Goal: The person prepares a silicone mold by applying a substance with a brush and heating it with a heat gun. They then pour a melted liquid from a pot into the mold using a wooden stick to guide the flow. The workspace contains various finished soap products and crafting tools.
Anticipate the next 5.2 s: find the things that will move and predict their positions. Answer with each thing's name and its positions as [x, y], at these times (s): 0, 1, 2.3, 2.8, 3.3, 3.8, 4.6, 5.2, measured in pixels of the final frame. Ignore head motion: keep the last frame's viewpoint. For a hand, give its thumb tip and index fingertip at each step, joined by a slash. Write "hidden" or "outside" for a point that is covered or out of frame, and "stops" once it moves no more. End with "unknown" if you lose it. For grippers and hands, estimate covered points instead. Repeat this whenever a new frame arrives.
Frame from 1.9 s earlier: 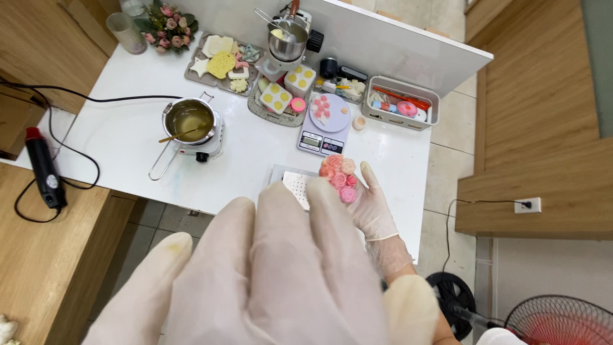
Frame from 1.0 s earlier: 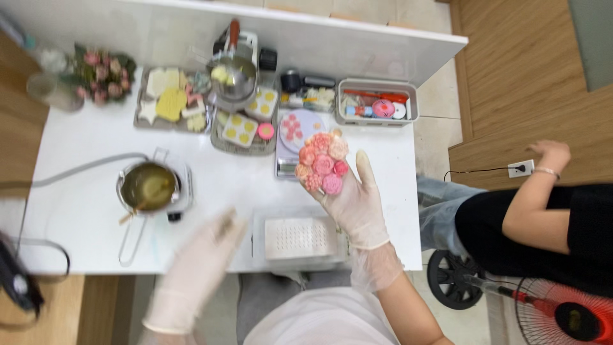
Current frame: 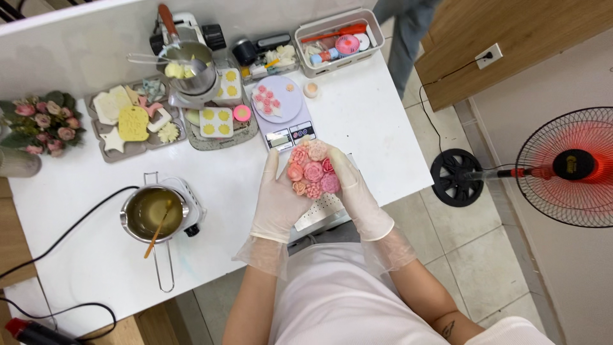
pink flower bouquet soap: [313, 170] [237, 275] outside outside outside outside stops
left hand: [285, 161]/[303, 143] [193, 288]/[214, 245] outside outside outside outside outside outside
right hand: [335, 150]/[311, 144] [221, 229]/[208, 223] outside outside outside outside outside outside

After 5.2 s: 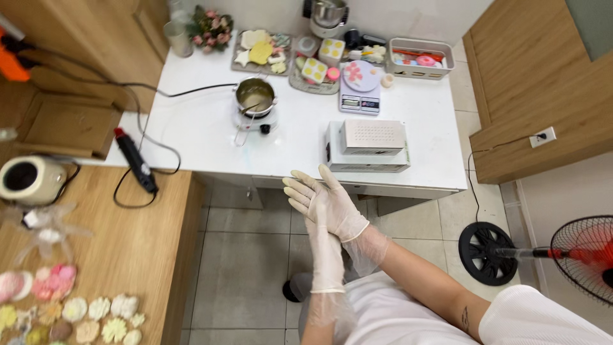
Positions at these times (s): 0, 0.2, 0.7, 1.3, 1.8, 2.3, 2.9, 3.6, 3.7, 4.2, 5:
gray square silicone mold: [306, 45] [306, 45] [306, 45] [306, 45] [306, 45] [306, 45] [306, 45] [314, 34] [313, 34] [314, 42] [392, 90]
pale blue oval ring soap: [306, 45] [306, 45] [306, 45] [306, 45] [306, 45] [306, 45] [306, 45] [315, 37] [314, 36] [315, 44] [391, 94]
left hand: [319, 204]/[311, 196] [381, 167]/[363, 163] [421, 122]/[411, 126] [355, 87]/[356, 97] [346, 98]/[351, 107] [324, 75]/[321, 89] [328, 67]/[326, 81] [304, 37]/[303, 47] [301, 36]/[302, 45] [300, 46]/[303, 52] [372, 83]/[372, 87]
right hand: [323, 167]/[293, 172] [380, 131]/[349, 134] [477, 58]/[462, 52] [470, 56]/[454, 53] [443, 46]/[426, 47] [423, 42]/[407, 45] [414, 41]/[400, 47] [427, 54]/[412, 59] [430, 57]/[415, 61] [436, 50]/[421, 58] [408, 66]/[392, 85]

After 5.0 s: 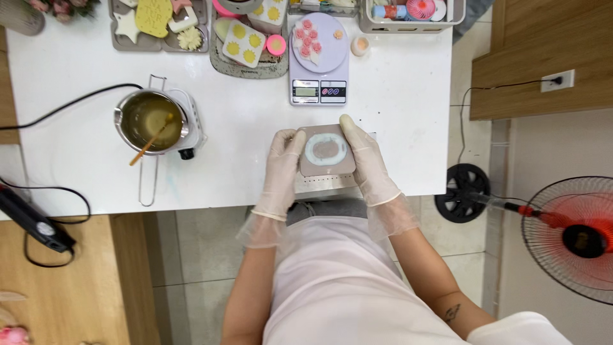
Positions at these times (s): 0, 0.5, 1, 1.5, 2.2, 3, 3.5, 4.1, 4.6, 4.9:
gray square silicone mold: [326, 150] [327, 141] [339, 138] [339, 146] [339, 147] [358, 154] [324, 129] [317, 138] stops
pale blue oval ring soap: [326, 149] [327, 142] [342, 141] [339, 152] [341, 149] [359, 155] [325, 130] [317, 138] [319, 137] [321, 135]
left hand: [301, 133]/[303, 134] [304, 127]/[311, 126] [316, 119]/[325, 128] [309, 128]/[324, 131] [310, 129]/[322, 132] [335, 134]/[338, 146] [302, 120]/[312, 121] [292, 115]/[309, 114] stops
right hand: [349, 120]/[333, 124] [354, 118]/[336, 121] [374, 111]/[348, 114] [376, 114]/[349, 123] [372, 109]/[348, 114] [362, 107]/[349, 131] [349, 90]/[331, 104] [336, 105]/[324, 120] [335, 105]/[322, 119] [337, 102]/[322, 109]

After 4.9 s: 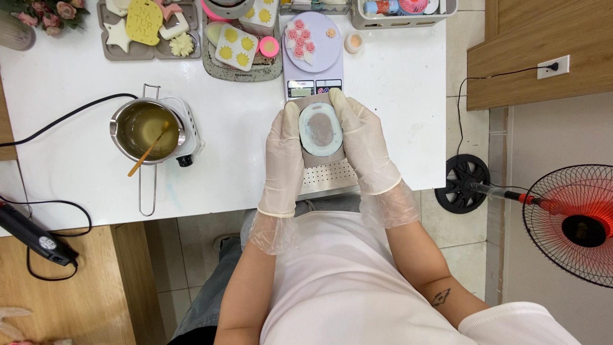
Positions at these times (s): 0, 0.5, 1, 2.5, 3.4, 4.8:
gray square silicone mold: [320, 129] [320, 127] [310, 131] [338, 127] [337, 126] [332, 122]
pale blue oval ring soap: [321, 129] [321, 127] [310, 135] [337, 132] [338, 130] [336, 125]
left hand: [291, 109]/[309, 108] [285, 106]/[311, 99] [275, 111]/[307, 105] [307, 120]/[318, 102] [309, 118]/[317, 100] [308, 114]/[315, 99]
right hand: [337, 95]/[322, 103] [342, 93]/[322, 99] [340, 104]/[317, 104] [371, 108]/[348, 105] [371, 105]/[344, 102] [370, 101]/[338, 98]

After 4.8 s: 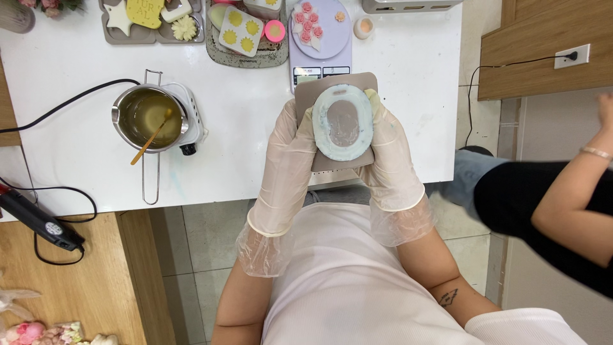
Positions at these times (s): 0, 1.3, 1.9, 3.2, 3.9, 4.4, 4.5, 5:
gray square silicone mold: [339, 122] [294, 133] [273, 101] [217, 135] stops
pale blue oval ring soap: [342, 123] [278, 122] hidden hidden hidden hidden hidden hidden
small pale blue soap fragment: hidden hidden [74, 232] [74, 232] [70, 255] hidden hidden hidden
left hand: [313, 111]/[321, 95] [285, 121]/[291, 108] [263, 95]/[266, 90] [156, 205]/[141, 205] [79, 241]/[82, 235] [196, 218]/[213, 214] [220, 192]/[224, 185] [254, 135]/[214, 119]
right hand: [380, 97]/[345, 94] [320, 102]/[313, 106] [335, 93]/[329, 100] [314, 84]/[314, 97] [287, 112]/[300, 113] [233, 115]/[227, 105] [235, 112]/[220, 104] [243, 116]/[219, 108]

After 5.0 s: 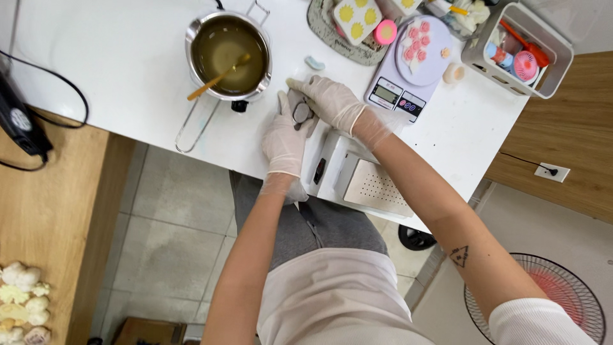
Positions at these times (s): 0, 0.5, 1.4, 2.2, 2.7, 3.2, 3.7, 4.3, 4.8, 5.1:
small pale blue soap fragment: hidden hidden hidden outside [471, 132] [301, 164] [292, 143] hidden hidden hidden
curved pale blue soap fragment: [314, 63] [314, 63] hidden outside [381, 129] [287, 165] [280, 145] hidden hidden hidden
curved pale blue soap fragment: [355, 144] [355, 144] [355, 144] [355, 144] [355, 144] [355, 144] [359, 115] [360, 185] [383, 202] [408, 190]
left hand: [311, 124]/[277, 91] [311, 123]/[285, 88] [310, 96]/[335, 98] outside [396, 68]/[447, 71] [286, 134]/[308, 138] [280, 117]/[302, 122] [337, 152]/[346, 163] [370, 167]/[358, 166] [328, 138]/[324, 128]
right hand: [310, 101]/[290, 82] [315, 104]/[294, 81] [309, 67]/[314, 64] outside [486, 135]/[506, 107] [336, 115]/[345, 114] [346, 106]/[351, 115] [331, 178]/[339, 172] [365, 185]/[354, 181] [380, 183]/[376, 184]

